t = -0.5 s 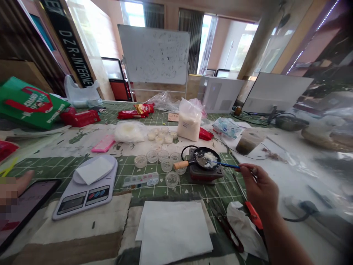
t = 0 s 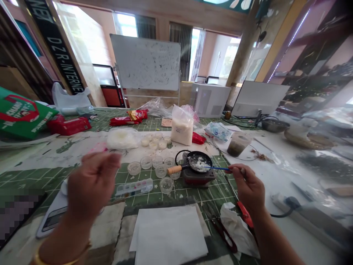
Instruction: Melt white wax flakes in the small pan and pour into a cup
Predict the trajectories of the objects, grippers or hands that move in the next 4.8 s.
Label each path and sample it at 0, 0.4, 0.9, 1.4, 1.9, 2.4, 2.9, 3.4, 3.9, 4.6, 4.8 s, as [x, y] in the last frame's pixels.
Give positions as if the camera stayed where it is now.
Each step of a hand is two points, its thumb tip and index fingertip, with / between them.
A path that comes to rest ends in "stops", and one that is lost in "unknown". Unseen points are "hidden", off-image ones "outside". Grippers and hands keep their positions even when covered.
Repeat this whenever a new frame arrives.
blue stirring stick: [220, 169] [212, 168] [216, 172] [219, 165] [215, 162] [214, 169] [214, 167] [213, 164] [224, 165] [215, 170] [220, 165]
left hand: [119, 155]/[116, 165] [156, 178]/[155, 184] [159, 186]/[164, 189] [170, 201]/[165, 207] [173, 201]/[168, 208] [174, 207]/[166, 214] [172, 203]/[167, 212] [172, 196]/[170, 205] [168, 191]/[177, 189] [170, 186]/[179, 178] [169, 183]/[174, 172]
right hand: [229, 169]/[224, 168] [226, 172]/[221, 170] [226, 172]/[221, 172] [228, 166]/[223, 167] [224, 166]/[220, 167] [222, 169]/[217, 170] [226, 166]/[220, 166] [224, 167]/[220, 166] [231, 164]/[226, 164] [226, 170]/[220, 171] [226, 169]/[221, 169]

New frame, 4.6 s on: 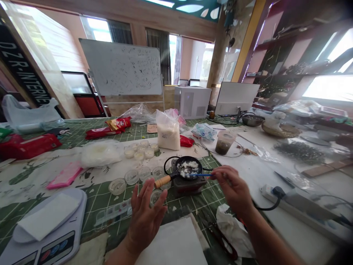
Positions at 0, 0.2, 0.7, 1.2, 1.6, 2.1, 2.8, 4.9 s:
blue stirring stick: [205, 175] [209, 169] [199, 175] [201, 175] [200, 170] [198, 176] [207, 169] [204, 168]
left hand: [160, 202]/[168, 192] [158, 199]/[162, 186] [165, 181]/[163, 175] [161, 180]/[161, 179] [162, 179]/[160, 177] [159, 181]/[158, 175] [159, 182]/[158, 177] unknown
right hand: [216, 173]/[211, 175] [216, 172]/[211, 172] [207, 179]/[206, 178] [214, 175]/[209, 175] [210, 178]/[204, 177] [211, 177]/[205, 176] [214, 175]/[209, 175] [214, 174]/[209, 174]

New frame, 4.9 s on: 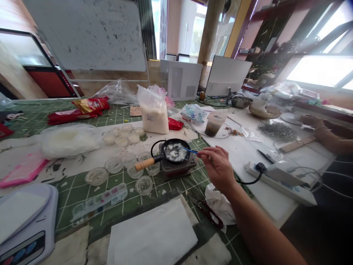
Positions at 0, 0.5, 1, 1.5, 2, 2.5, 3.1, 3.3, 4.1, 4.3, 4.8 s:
blue stirring stick: [194, 152] [188, 158] [201, 151] [187, 159] [188, 155] [198, 150] [194, 151] [201, 150] [188, 157] [195, 152] [200, 152]
right hand: [205, 157]/[199, 157] [203, 157]/[196, 157] [207, 153]/[201, 155] [199, 162]/[196, 160] [204, 153]/[199, 153] [208, 150]/[202, 151] [205, 153]/[200, 152] [208, 150]/[203, 151] [204, 156]/[199, 154] [206, 156]/[201, 155] [208, 152]/[202, 151]

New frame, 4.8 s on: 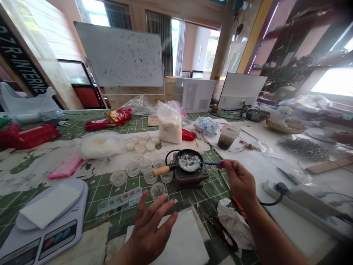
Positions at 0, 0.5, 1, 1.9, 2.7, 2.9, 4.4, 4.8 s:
blue stirring stick: [212, 163] [214, 162] [204, 168] [197, 166] [212, 162] [198, 168] [211, 160] [211, 163]
right hand: [220, 164]/[214, 163] [222, 166]/[223, 163] [220, 166]/[214, 165] [214, 168]/[208, 165] [221, 164]/[217, 162] [215, 168]/[210, 166] [222, 163]/[219, 161] [223, 160]/[224, 160]

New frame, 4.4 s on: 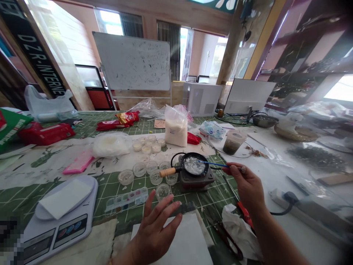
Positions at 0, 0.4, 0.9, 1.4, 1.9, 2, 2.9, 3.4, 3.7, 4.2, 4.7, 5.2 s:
blue stirring stick: [218, 164] [218, 167] [224, 167] [216, 170] [224, 167] [223, 165] [208, 168] [200, 162] [198, 160] [201, 164] [212, 158] [206, 164]
left hand: [174, 219]/[183, 219] [174, 219]/[182, 219] [174, 219]/[182, 219] [173, 218]/[182, 218] [175, 220]/[183, 221] [175, 221]/[183, 221] [175, 223]/[182, 223] [175, 222]/[182, 223] [175, 222]/[182, 223] [175, 222]/[183, 222] [175, 222]/[183, 222] [180, 232]/[171, 243]
right hand: [229, 167]/[226, 165] [230, 164]/[231, 165] [234, 162]/[235, 165] [230, 163]/[232, 167] [235, 162]/[238, 165] [234, 162]/[235, 164] [211, 161]/[210, 164] [209, 154]/[208, 158] [207, 155]/[206, 158] [212, 155]/[211, 158] [217, 151]/[215, 156] [214, 153]/[212, 158]

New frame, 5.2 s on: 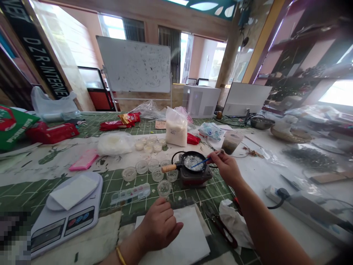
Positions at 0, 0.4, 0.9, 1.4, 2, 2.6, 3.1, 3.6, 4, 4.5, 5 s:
blue stirring stick: [204, 161] [209, 160] [205, 161] [211, 163] [210, 163] [201, 165] [210, 166] [212, 163] [209, 166] [209, 163] [202, 165]
left hand: [180, 221]/[172, 231] [183, 235]/[173, 243] [181, 233]/[172, 238] stops
right hand: [211, 151]/[209, 156] [213, 149]/[211, 155] [217, 159]/[213, 160] [216, 160]/[213, 162] [214, 164]/[210, 163] [212, 166]/[208, 165] [216, 164]/[212, 165] [215, 165]/[212, 165] [214, 165]/[210, 166] stops

